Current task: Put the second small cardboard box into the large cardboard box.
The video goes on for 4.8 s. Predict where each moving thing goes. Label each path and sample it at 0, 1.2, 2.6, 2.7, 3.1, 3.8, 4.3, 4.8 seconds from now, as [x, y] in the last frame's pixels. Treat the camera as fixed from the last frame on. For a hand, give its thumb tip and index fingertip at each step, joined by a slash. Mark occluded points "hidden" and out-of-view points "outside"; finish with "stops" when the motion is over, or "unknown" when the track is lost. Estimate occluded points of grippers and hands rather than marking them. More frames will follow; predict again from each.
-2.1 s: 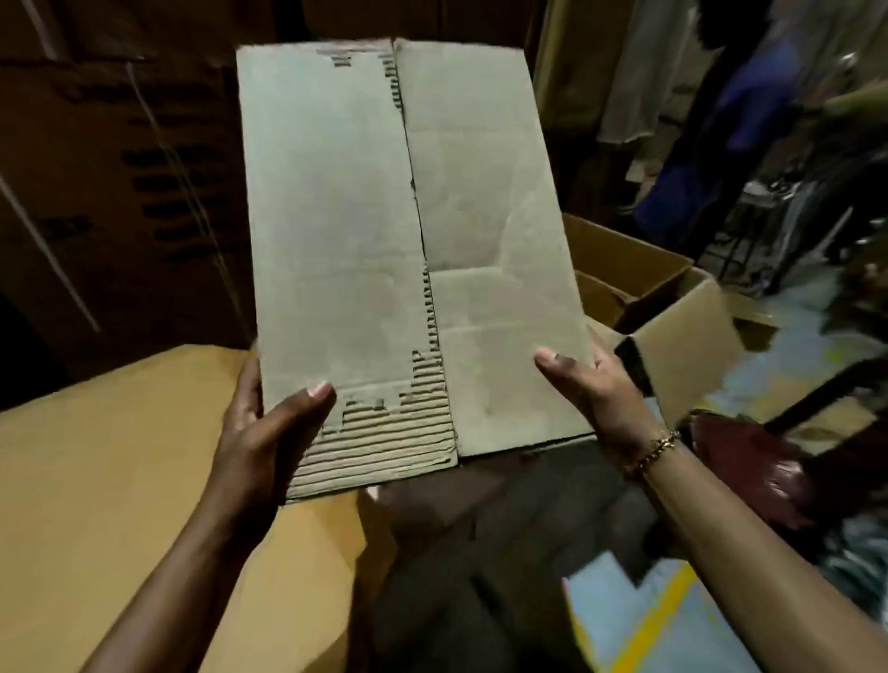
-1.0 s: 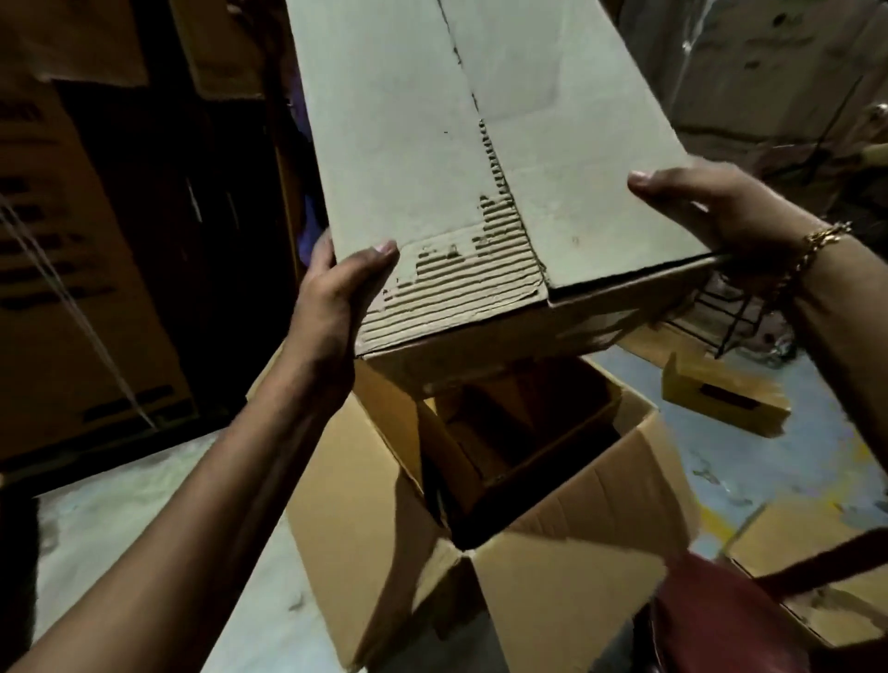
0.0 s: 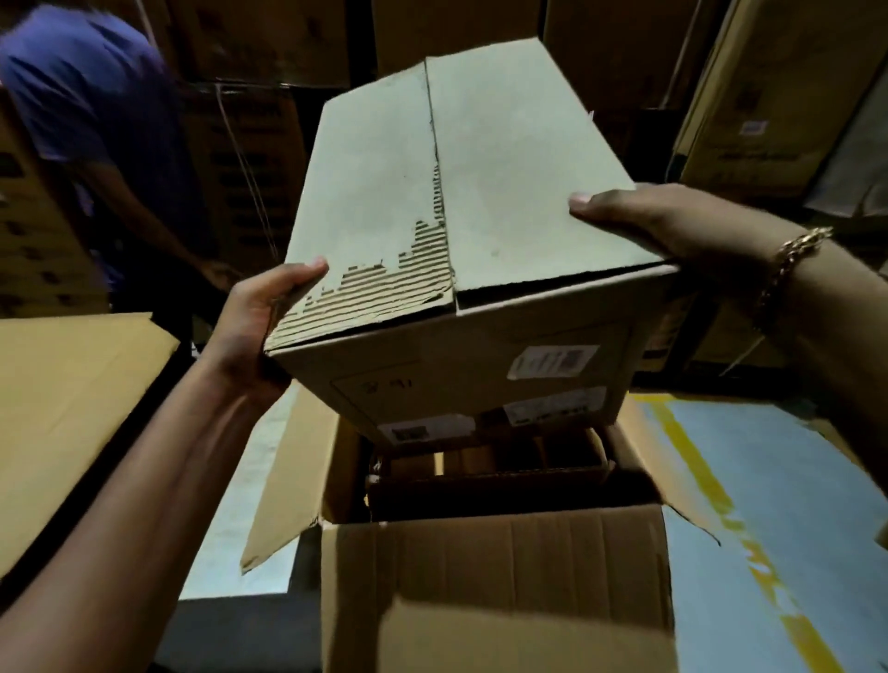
pale cardboard box with torn corrugated flap: [465, 250] [468, 379] [463, 392] [469, 390] [468, 388] [457, 384] [464, 378] [480, 418]
left hand: [325, 270]/[350, 285] [460, 458]/[422, 422] [349, 419]/[305, 386] [340, 409]/[291, 372] [315, 385]/[288, 386] [383, 375]/[382, 368] [427, 429]/[410, 443] [458, 457]/[409, 501]
right hand: [561, 207]/[555, 218] [498, 440]/[531, 406] [521, 384]/[519, 374] [576, 362]/[560, 333] [638, 389]/[647, 379] [508, 377]/[523, 390] [541, 429]/[548, 448] [519, 454]/[568, 486]

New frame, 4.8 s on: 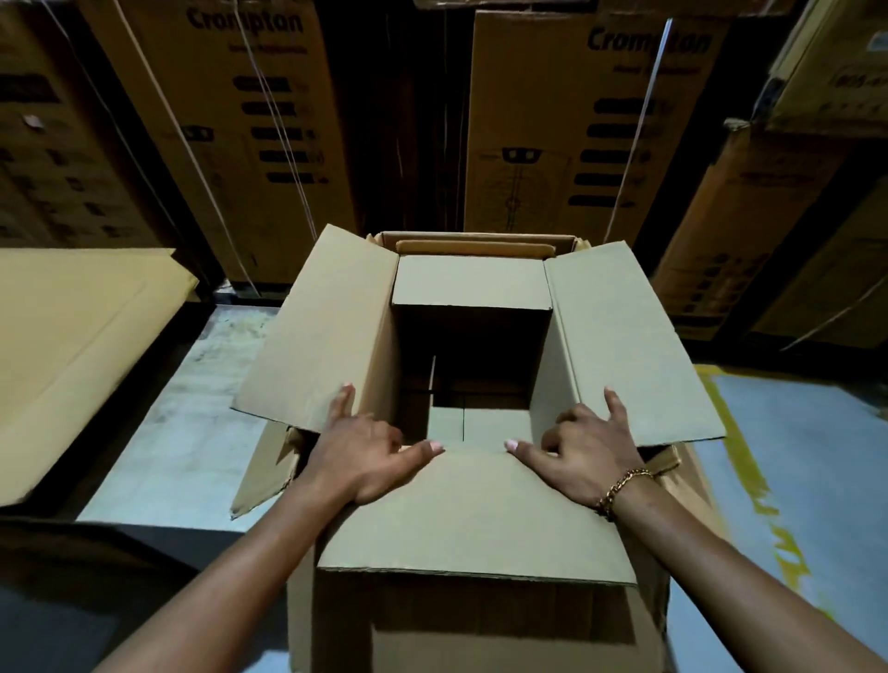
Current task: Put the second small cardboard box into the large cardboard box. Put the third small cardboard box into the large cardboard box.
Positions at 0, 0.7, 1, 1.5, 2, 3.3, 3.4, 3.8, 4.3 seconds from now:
pale cardboard box with torn corrugated flap: [472, 395] [472, 388] [472, 386] [466, 364] [464, 362] [470, 386] [474, 389] [458, 389] [458, 389]
left hand: [440, 437]/[385, 477] [440, 393]/[421, 368] [448, 345]/[432, 300] [428, 266]/[409, 224] [421, 262]/[411, 230] [371, 411]/[345, 367] [368, 404]/[345, 361] [269, 387]/[235, 346] outside
right hand: [511, 440]/[566, 478] [503, 383]/[522, 368] [490, 342]/[510, 308] [511, 264]/[531, 234] [513, 263]/[531, 249] [576, 417]/[602, 372] [577, 417]/[604, 372] [549, 367]/[572, 340] outside/[26, 331]

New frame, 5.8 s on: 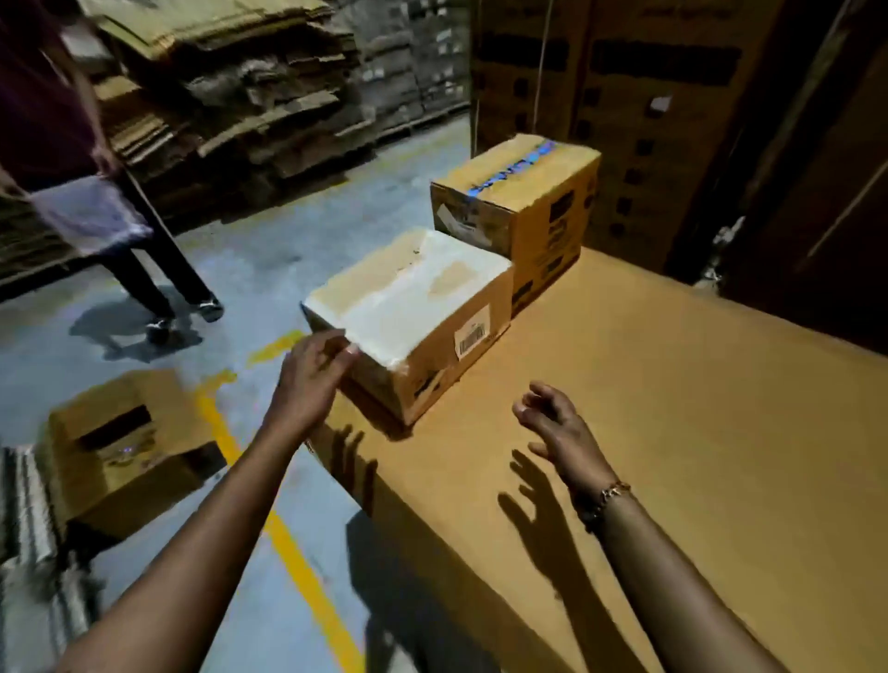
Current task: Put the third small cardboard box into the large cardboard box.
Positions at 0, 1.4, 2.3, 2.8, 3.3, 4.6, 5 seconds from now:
small cardboard box with white patches: [412, 316] [628, 463] [737, 423] [696, 470] [692, 470] hidden hidden
left hand: [356, 351]/[348, 342] [580, 409]/[551, 418] [709, 316]/[678, 326] [577, 416]/[593, 435] [651, 450]/[612, 436] outside unknown
right hand: [516, 404]/[527, 380] [695, 504]/[691, 507] outside [849, 632]/[823, 590] [778, 511]/[804, 522] unknown

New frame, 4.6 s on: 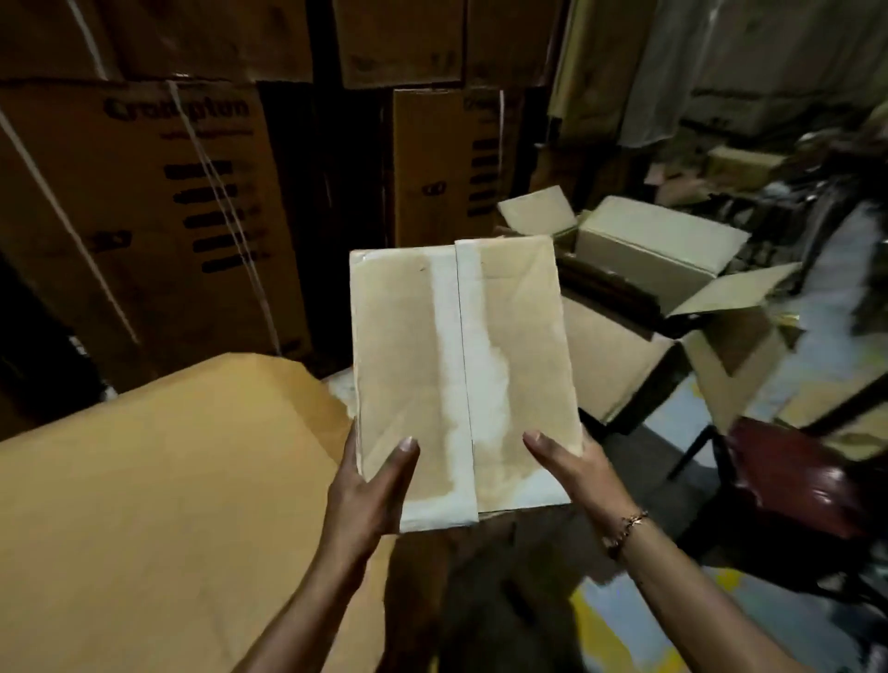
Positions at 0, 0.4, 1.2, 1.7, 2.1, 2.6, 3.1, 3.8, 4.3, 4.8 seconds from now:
small cardboard box with white patches: [465, 382] [662, 218] [699, 154] [653, 242] [634, 267] [618, 297] [627, 292] [648, 268] [633, 283] [635, 280]
left hand: [410, 436]/[380, 406] [612, 284]/[577, 269] [676, 182]/[653, 185] [639, 255]/[603, 251] [628, 285]/[597, 278] [632, 319]/[599, 313] [645, 307]/[604, 309] [622, 270]/[601, 247] [619, 291]/[599, 275] [641, 281]/[613, 283]
right hand: [523, 434]/[528, 416] [724, 283]/[716, 275] [744, 168]/[723, 175] [679, 237]/[685, 242] [660, 268]/[667, 269] [641, 305]/[628, 295] [638, 278]/[622, 266] [664, 250]/[646, 228] [643, 276]/[636, 279] [643, 294]/[632, 294]

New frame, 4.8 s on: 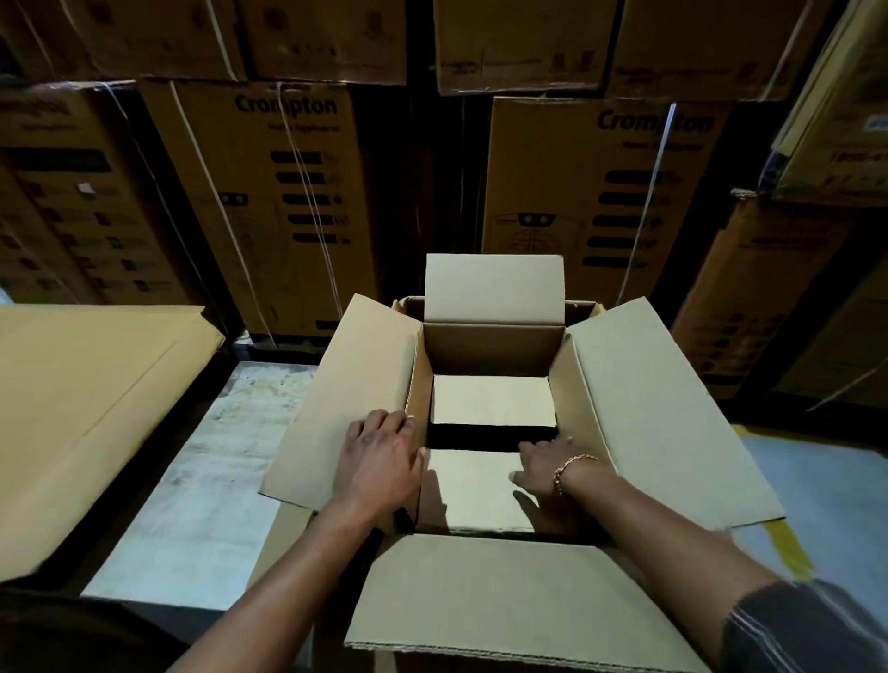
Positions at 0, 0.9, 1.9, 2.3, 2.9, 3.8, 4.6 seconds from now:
small cardboard box with white patches: [493, 444] [505, 444] [504, 443] [499, 428] [501, 424] [501, 430] [503, 436]
left hand: [423, 448]/[409, 425] [440, 455]/[430, 418] [442, 403]/[431, 348] [443, 405]/[432, 351] [452, 398]/[432, 348] [443, 398]/[423, 363] [441, 426]/[427, 390]
right hand: [513, 475]/[532, 465] [521, 488]/[529, 489] [529, 395]/[529, 387] [530, 329]/[539, 325] [567, 415]/[586, 390] [567, 425]/[581, 404] [528, 473]/[535, 461]

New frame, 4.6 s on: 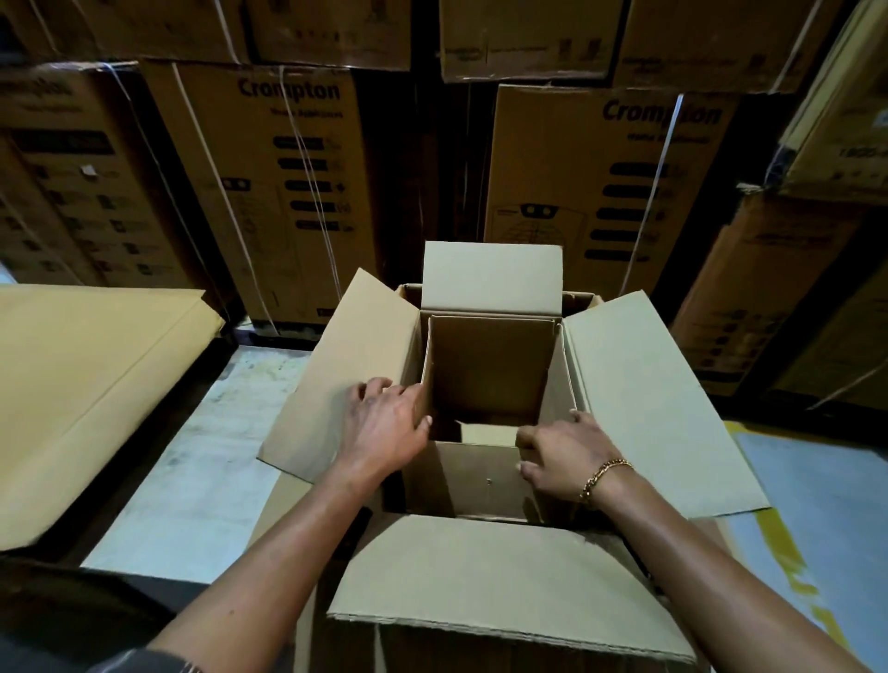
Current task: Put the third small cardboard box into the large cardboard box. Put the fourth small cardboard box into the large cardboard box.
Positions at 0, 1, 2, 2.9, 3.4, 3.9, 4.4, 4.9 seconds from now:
left hand: [431, 412]/[419, 377] [430, 415]/[416, 385] outside outside outside outside outside outside
right hand: [516, 460]/[523, 449] [535, 461]/[530, 430] outside outside outside outside outside outside

